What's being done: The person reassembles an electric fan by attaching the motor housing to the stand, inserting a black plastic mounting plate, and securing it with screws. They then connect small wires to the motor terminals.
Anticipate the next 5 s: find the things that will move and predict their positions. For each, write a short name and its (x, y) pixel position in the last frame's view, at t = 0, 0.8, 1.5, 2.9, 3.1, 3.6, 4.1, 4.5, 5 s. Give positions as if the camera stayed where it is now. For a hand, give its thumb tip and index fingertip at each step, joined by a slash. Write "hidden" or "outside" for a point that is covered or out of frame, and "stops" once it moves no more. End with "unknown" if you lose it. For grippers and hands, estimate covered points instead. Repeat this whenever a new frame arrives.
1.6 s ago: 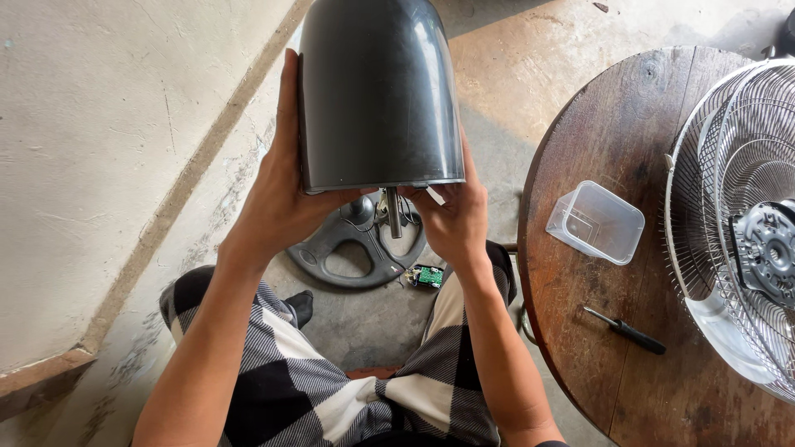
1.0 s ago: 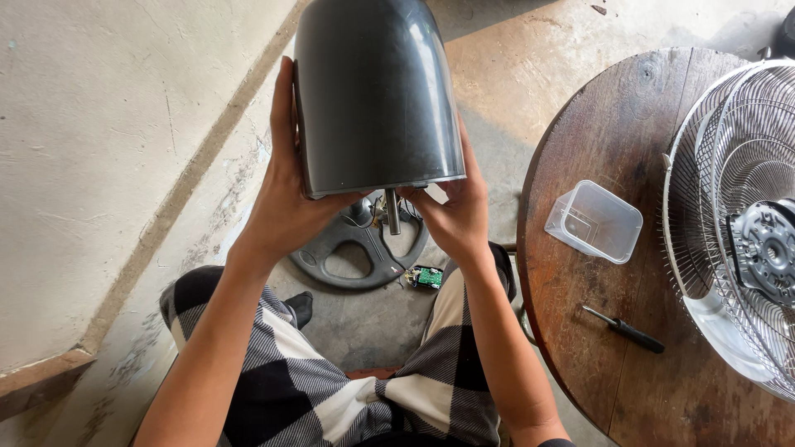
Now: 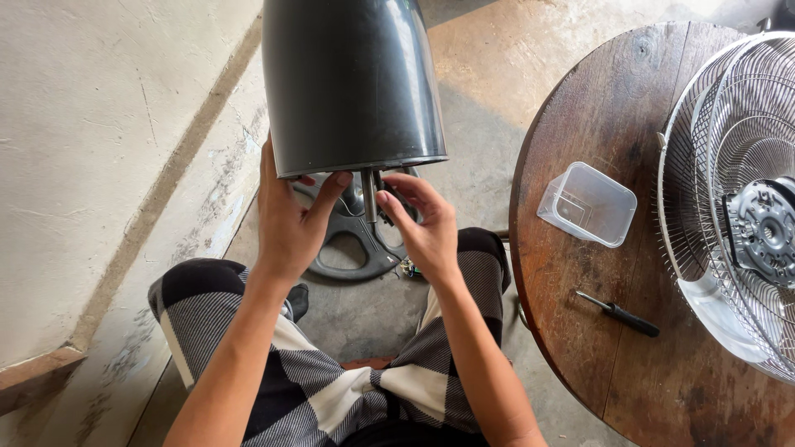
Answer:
left hand: (350, 176)/(308, 131) (352, 175)/(320, 141) (352, 175)/(320, 142) (342, 174)/(324, 153) (341, 175)/(321, 153) (380, 175)/(313, 136) (373, 169)/(316, 155) (378, 189)/(313, 158) (363, 166)/(307, 153)
right hand: (381, 198)/(383, 180) (353, 192)/(361, 179) (361, 210)/(361, 187) (383, 182)/(404, 152) (382, 184)/(405, 145) (394, 173)/(404, 144) (391, 174)/(405, 143) (393, 182)/(405, 154) (388, 187)/(399, 164)

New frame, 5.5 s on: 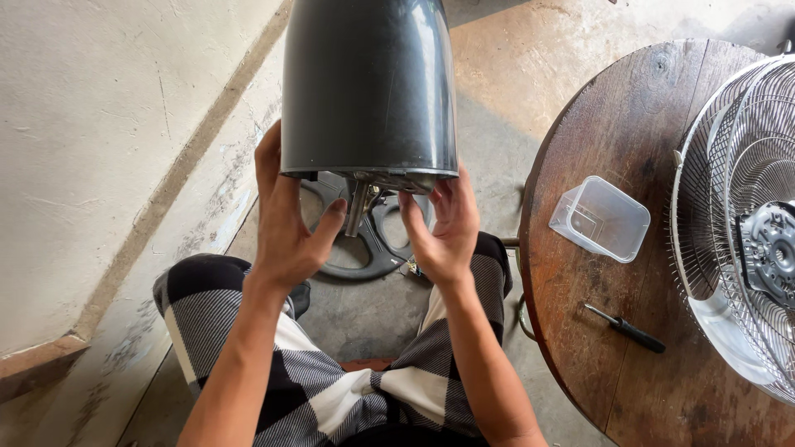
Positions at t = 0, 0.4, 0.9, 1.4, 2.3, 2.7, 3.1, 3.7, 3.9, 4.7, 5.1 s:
black fan motor housing: (369, 82) (370, 81) (382, 82) (379, 84) (377, 80) (379, 79) (379, 88) (381, 86) (377, 84) (386, 137) (386, 137)
left hand: (341, 204)/(308, 134) (347, 230)/(287, 122) (383, 232)/(302, 113) (339, 167)/(306, 130) (369, 179)/(276, 75) (364, 167)/(283, 75) (356, 165)/(286, 74) (352, 177)/(282, 91) (345, 192)/(275, 112) (552, 314)/(568, 278) (673, 345)/(703, 309)
right hand: (401, 195)/(434, 150) (393, 189)/(456, 115) (429, 168)/(465, 127) (418, 168)/(460, 125) (408, 174)/(463, 111) (407, 174)/(465, 105) (411, 173)/(465, 125) (415, 178)/(469, 121) (417, 188)/(467, 129) (628, 327)/(660, 299) (730, 371)/(765, 352)

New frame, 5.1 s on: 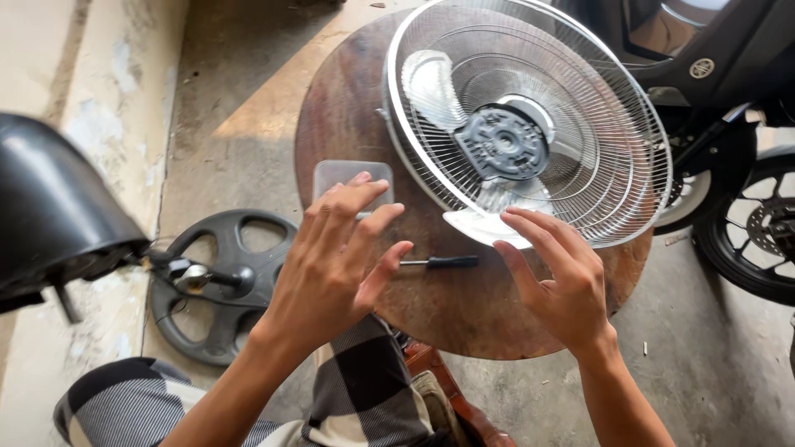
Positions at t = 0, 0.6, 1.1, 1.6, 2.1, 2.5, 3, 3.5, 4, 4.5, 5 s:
black perforated mounting plate: (503, 143) (503, 143) (510, 147) (524, 132) (354, 255) (263, 358) (198, 376) (187, 368) (152, 354) (111, 371) (143, 350)
left hand: (404, 250)/(394, 208) (500, 223)/(502, 180) (460, 202)/(493, 173) (472, 180)/(495, 152) (346, 331)/(364, 303) (226, 364)/(199, 297) (151, 347)/(174, 321) (179, 353)/(130, 335) (216, 371)/(159, 322) (189, 409)/(175, 332) (147, 357)/(186, 362)
right hand: (498, 245)/(505, 214) (548, 212)/(552, 190) (524, 232)/(530, 202) (566, 226)/(566, 219) (426, 283)/(406, 269) (368, 294)/(353, 303) (298, 322)/(283, 322) (290, 316)/(277, 303) (249, 348)/(243, 314) (205, 379)/(186, 333) (222, 328)/(239, 263)

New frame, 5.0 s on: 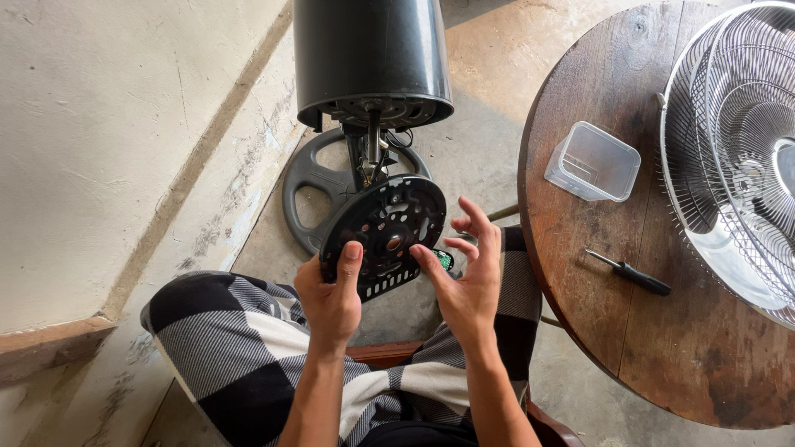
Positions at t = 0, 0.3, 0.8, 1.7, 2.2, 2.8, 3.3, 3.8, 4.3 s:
black perforated mounting plate: (386, 237) (390, 218) (382, 153) (379, 137) (381, 123) (375, 119) stops
left hand: (353, 246)/(365, 263) (362, 226)/(365, 224) (355, 164)/(328, 155) (369, 151)/(297, 107) (371, 123)/(345, 50) (353, 111)/(366, 92) (364, 104)/(356, 56) (375, 117)/(359, 61) (378, 114)/(358, 59)
right hand: (415, 248)/(462, 199) (419, 233)/(439, 191) (417, 177)/(439, 150) (436, 131)/(480, 75) (436, 120)/(458, 70) (425, 115)/(449, 71) (417, 116)/(434, 65) (410, 124)/(433, 68) (404, 123)/(428, 60)

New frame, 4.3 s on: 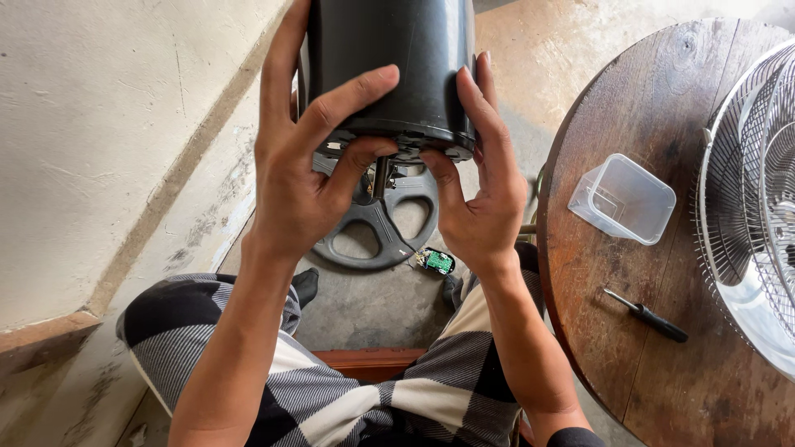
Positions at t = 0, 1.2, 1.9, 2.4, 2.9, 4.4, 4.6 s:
black perforated mounting plate: (395, 144) (388, 148) (393, 147) (396, 149) (396, 139) (401, 129) (406, 139)
left hand: (399, 143)/(385, 86) (408, 167)/(312, 40) (409, 161)/(325, 39) (357, 129)/(370, 77) (408, 141)/(373, 64) (378, 150)/(324, 73) (383, 157)/(331, 80)
right hand: (426, 150)/(466, 89) (473, 168)/(498, 84) (441, 144)/(492, 78) (440, 150)/(493, 82) (461, 140)/(485, 84) (412, 150)/(494, 57) (416, 169)/(500, 62)

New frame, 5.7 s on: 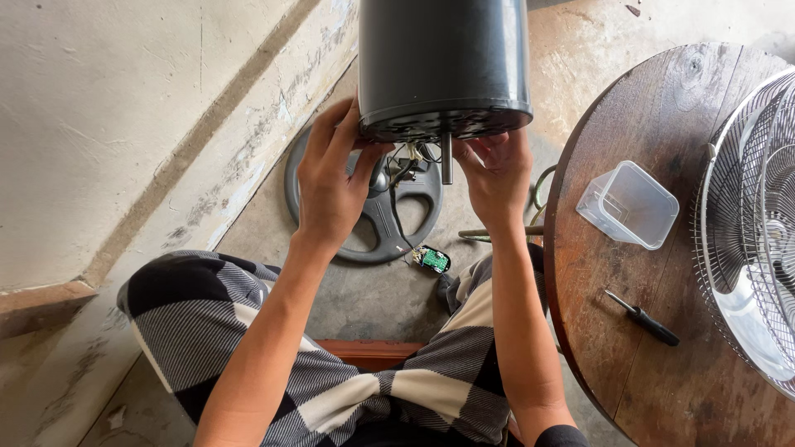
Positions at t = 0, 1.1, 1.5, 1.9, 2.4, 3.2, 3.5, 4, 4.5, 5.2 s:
black fan motor housing: (443, 55) (446, 57) (449, 60) (435, 53) (429, 46) (426, 42) (427, 41) (431, 38) (427, 28) (428, 35)
black perforated mounting plate: (445, 123) (446, 121) (449, 130) (437, 121) (426, 129) (426, 124) (431, 120) (430, 117) (426, 108) (428, 116)
left hand: (386, 146)/(368, 99) (384, 146)/(365, 93) (385, 147)/(368, 105) (384, 146)/(362, 107) (429, 147)/(408, 52) (429, 129)/(402, 64) (445, 123)/(405, 52) (425, 115)/(411, 61) (425, 114)/(402, 55) (427, 136)/(402, 44)
right hand: (455, 146)/(481, 111) (453, 148)/(454, 126) (451, 153)/(449, 143) (461, 149)/(470, 110) (460, 137)/(472, 102) (470, 131)/(499, 86) (479, 125)/(489, 81) (476, 122)/(497, 84) (481, 112)/(517, 40) (491, 115)/(519, 64)

